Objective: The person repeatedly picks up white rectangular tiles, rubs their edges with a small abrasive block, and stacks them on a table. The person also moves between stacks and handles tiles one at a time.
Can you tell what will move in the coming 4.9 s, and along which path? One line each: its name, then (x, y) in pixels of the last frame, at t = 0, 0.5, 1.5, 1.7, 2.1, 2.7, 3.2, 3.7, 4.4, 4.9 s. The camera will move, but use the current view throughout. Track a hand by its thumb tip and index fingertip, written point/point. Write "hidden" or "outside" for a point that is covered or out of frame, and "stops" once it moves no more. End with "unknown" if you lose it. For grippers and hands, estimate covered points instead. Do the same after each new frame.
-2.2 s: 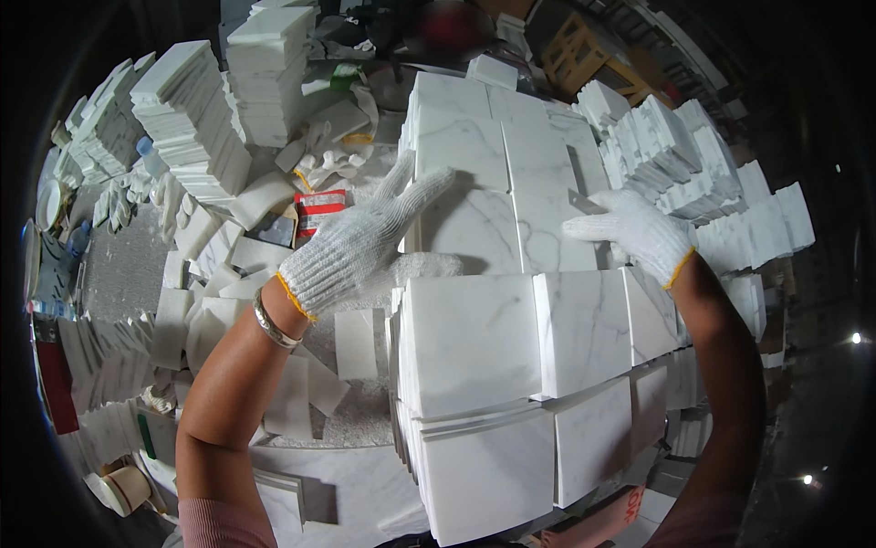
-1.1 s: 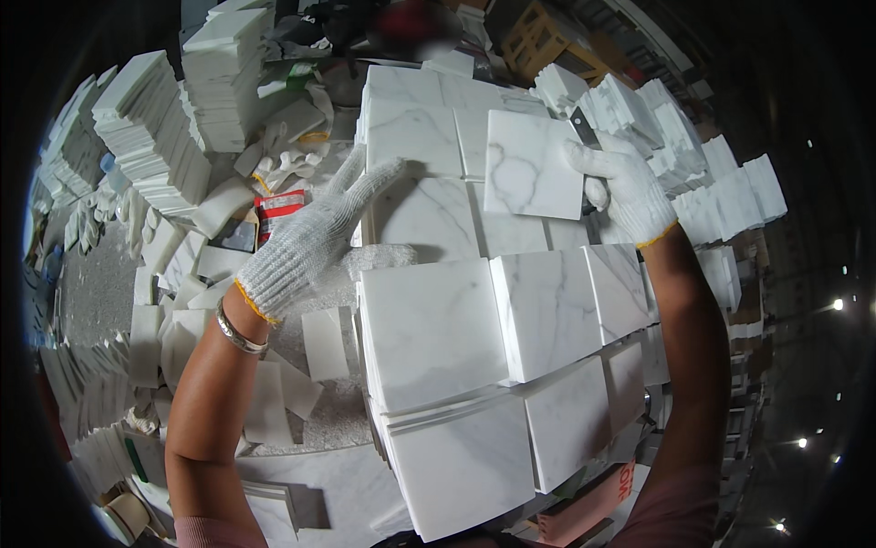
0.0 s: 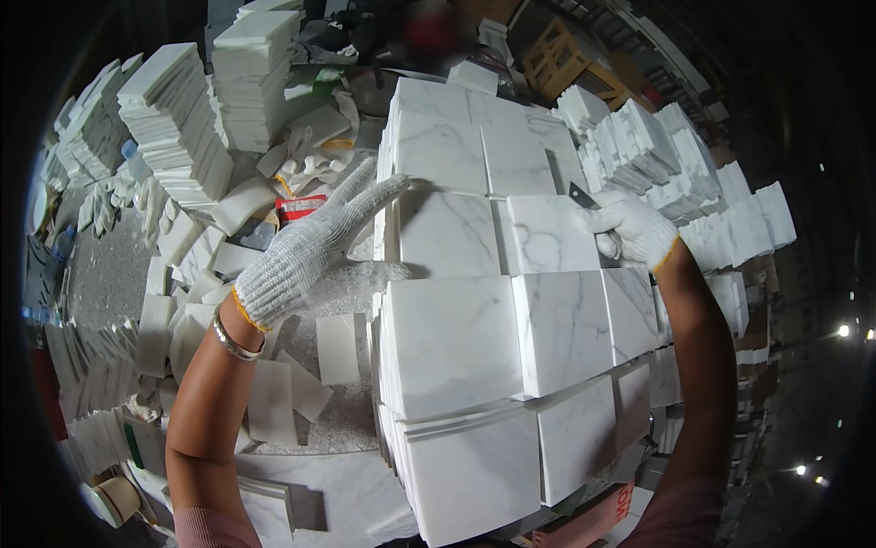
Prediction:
white marble tile with dark looping veins: (554, 234) (535, 235) stops
white marble tile with faint veins: (519, 162) (519, 162) (516, 159) (520, 159) (627, 155) hidden outside outside outside outside
small metal scraper blade: (582, 197) (571, 175) (547, 133) (557, 125) (635, 91) (523, 456) (523, 540) (516, 545) outside outside
left hand: (395, 285)/(399, 180) (399, 279)/(400, 183) (452, 272)/(465, 203) (453, 275)/(464, 203) (431, 238)/(421, 157) (387, 538)/(412, 487) outside/(390, 546) outside outside outside
right hand: (578, 211)/(575, 215) (570, 170)/(580, 183) (530, 148)/(537, 132) (538, 141)/(544, 132) (612, 111)/(604, 103) (488, 491)/(480, 447) outside/(509, 507) outside outside/(488, 533) outside/(476, 545)

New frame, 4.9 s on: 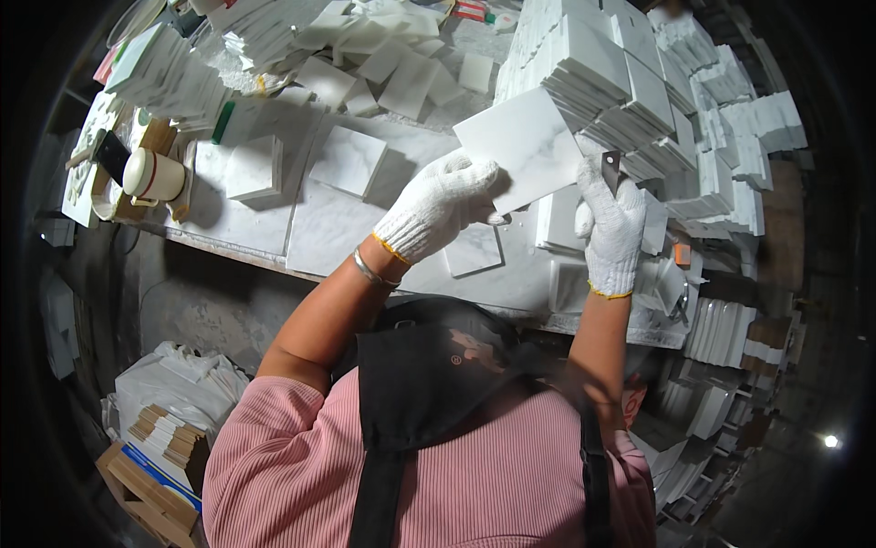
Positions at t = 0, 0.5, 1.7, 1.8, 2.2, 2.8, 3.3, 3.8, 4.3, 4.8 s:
white marble tile with faint veins: (520, 149) (532, 180) (573, 144) (577, 135) (643, 105) (647, 24) (621, 13) (614, 14) outside outside
small metal scraper blade: (610, 171) (609, 175) (634, 143) (638, 139) (696, 121) (676, 29) (647, 17) (640, 55) (624, 118) (586, 219)
left hand: (489, 164)/(501, 170) (493, 176)/(514, 181) (525, 117)/(536, 140) (520, 102)/(535, 125) (505, 107)/(514, 119) (445, 181)/(445, 183) (443, 187)/(446, 186) (444, 187)/(447, 184) (453, 205)/(450, 185) (454, 282)/(470, 233)
right hand: (583, 168)/(579, 148) (592, 174)/(583, 158) (605, 151)/(614, 153) (608, 145)/(618, 146) (672, 121)/(673, 110) (666, 30)/(666, 34) (638, 18)/(640, 23) (624, 19)/(628, 24) (677, 8)/(667, 13) (583, 227)/(569, 224)

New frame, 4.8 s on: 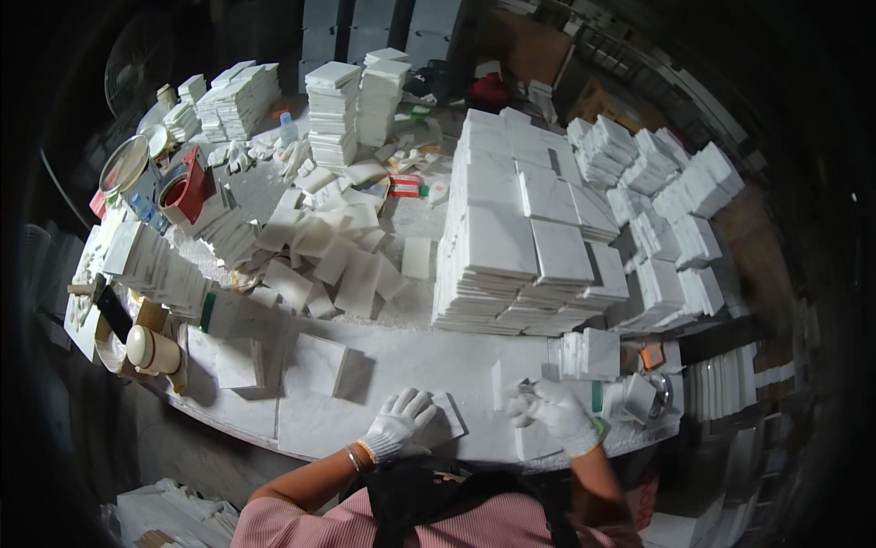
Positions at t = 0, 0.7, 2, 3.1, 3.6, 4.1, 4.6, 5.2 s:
white marble tile with gray mottling: (441, 419) (445, 413) (442, 439) (444, 444) (464, 438) (457, 458) (493, 454) (526, 469)
small metal scraper blade: (521, 390) (499, 436) (506, 376) (495, 410) (513, 431) (542, 451) (569, 469) (564, 506)
left hand: (427, 451)/(433, 408) (430, 446)/(425, 380) (431, 438)/(435, 421) (435, 439)/(440, 427) (430, 420)/(445, 418) (415, 410)/(457, 447) (479, 450)/(487, 426) (508, 476)/(513, 462)
right hand: (518, 400)/(508, 397) (491, 437)/(487, 428) (503, 379)/(494, 375) (495, 415)/(483, 411) (494, 438)/(489, 422) (481, 473)/(486, 459) (551, 467)/(559, 440) (541, 510)/(563, 470)

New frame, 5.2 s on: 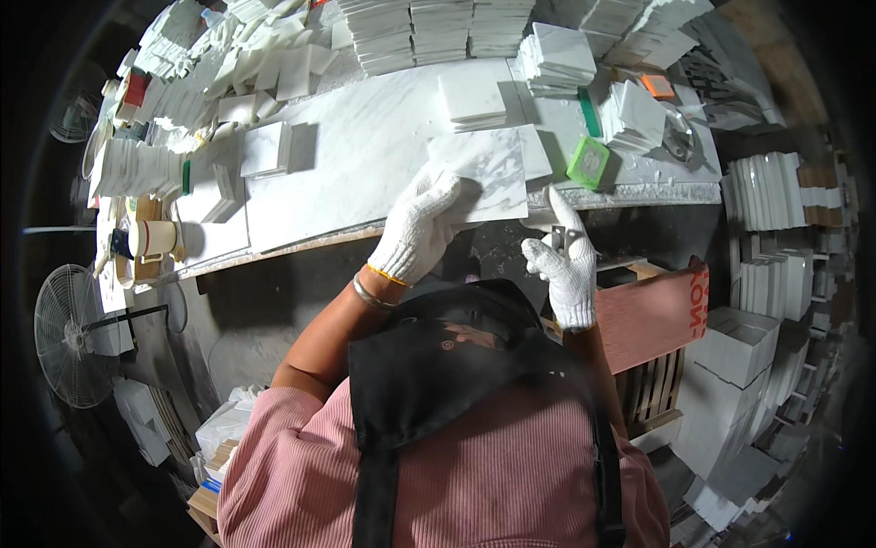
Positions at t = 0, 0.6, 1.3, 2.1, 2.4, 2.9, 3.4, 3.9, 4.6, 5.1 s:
white marble tile with gray mottling: (480, 175) (517, 212) (515, 145) (567, 130) (602, 132) (594, 130) (594, 148) (618, 145) (651, 119) (653, 116)
small metal scraper blade: (558, 240) (614, 205) (694, 155) hidden hidden hidden (656, 154) (678, 129) (699, 121) hidden
left hand: (450, 181)/(464, 171) (500, 228)/(501, 192) (482, 148)/(486, 138) (548, 141)/(551, 141) (593, 154)/(592, 147) (558, 144)/(561, 141) (580, 185)/(575, 182) (595, 163)/(586, 156) (632, 126)/(610, 86) (628, 159)/(626, 93)
right hand: (520, 241)/(549, 189) (623, 215)/(619, 201) (696, 167)/(692, 163) (669, 134)/(664, 120) (669, 142)/(661, 124) (684, 147)/(677, 137) (666, 158)/(660, 149) (687, 142)/(681, 135) (706, 127)/(704, 120) (665, 85)/(651, 64)

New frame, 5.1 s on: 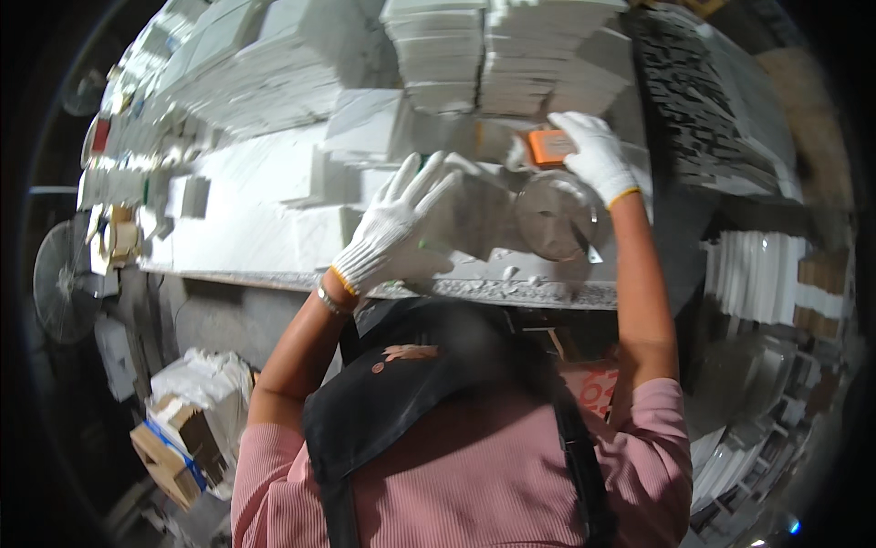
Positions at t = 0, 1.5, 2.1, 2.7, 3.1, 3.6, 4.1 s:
white marble tile with gray mottling: (463, 215) (463, 215) (479, 220) stops
green abrasive block: hidden (508, 298) (533, 243) (545, 218) (541, 206) (538, 242) (542, 213)
left hand: (439, 258)/(450, 173) (455, 327)/(475, 285) (468, 258)/(488, 181) (472, 259)/(491, 188) (473, 256)/(489, 187) stops
right hand: (576, 145)/(557, 114) (503, 316)/(495, 268) (523, 241)/(532, 219) (525, 221)/(557, 197) (527, 209)/(553, 187) (524, 231)/(553, 201) (520, 221)/(553, 191)

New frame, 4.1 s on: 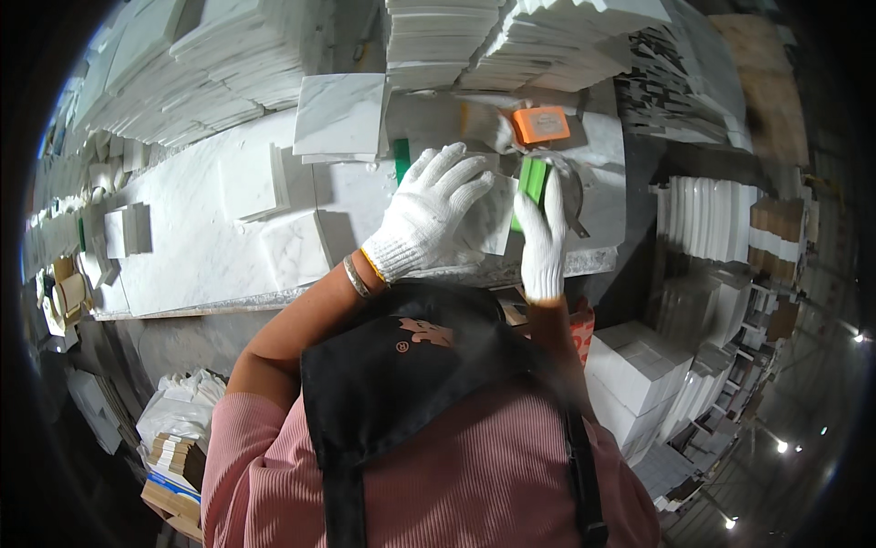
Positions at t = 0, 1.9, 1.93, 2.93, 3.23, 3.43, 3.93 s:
white marble tile with gray mottling: (482, 214) (480, 215) (480, 213) (480, 214) (476, 211) (468, 224) (486, 250)
green abrasive block: (530, 192) (527, 198) (524, 210) (508, 277) (414, 270) (409, 270) hidden
left hand: (467, 242)/(487, 176) (467, 236)/(485, 174) (465, 236)/(484, 173) (469, 244)/(481, 157) (471, 248)/(458, 151) (471, 263)/(449, 162) (462, 276)/(479, 199)
right hand: (516, 207)/(544, 172) (517, 203)/(536, 164) (514, 216)/(538, 175) (509, 285)/(507, 250) (424, 285)/(417, 257) (414, 278)/(413, 252) (503, 203)/(506, 164)

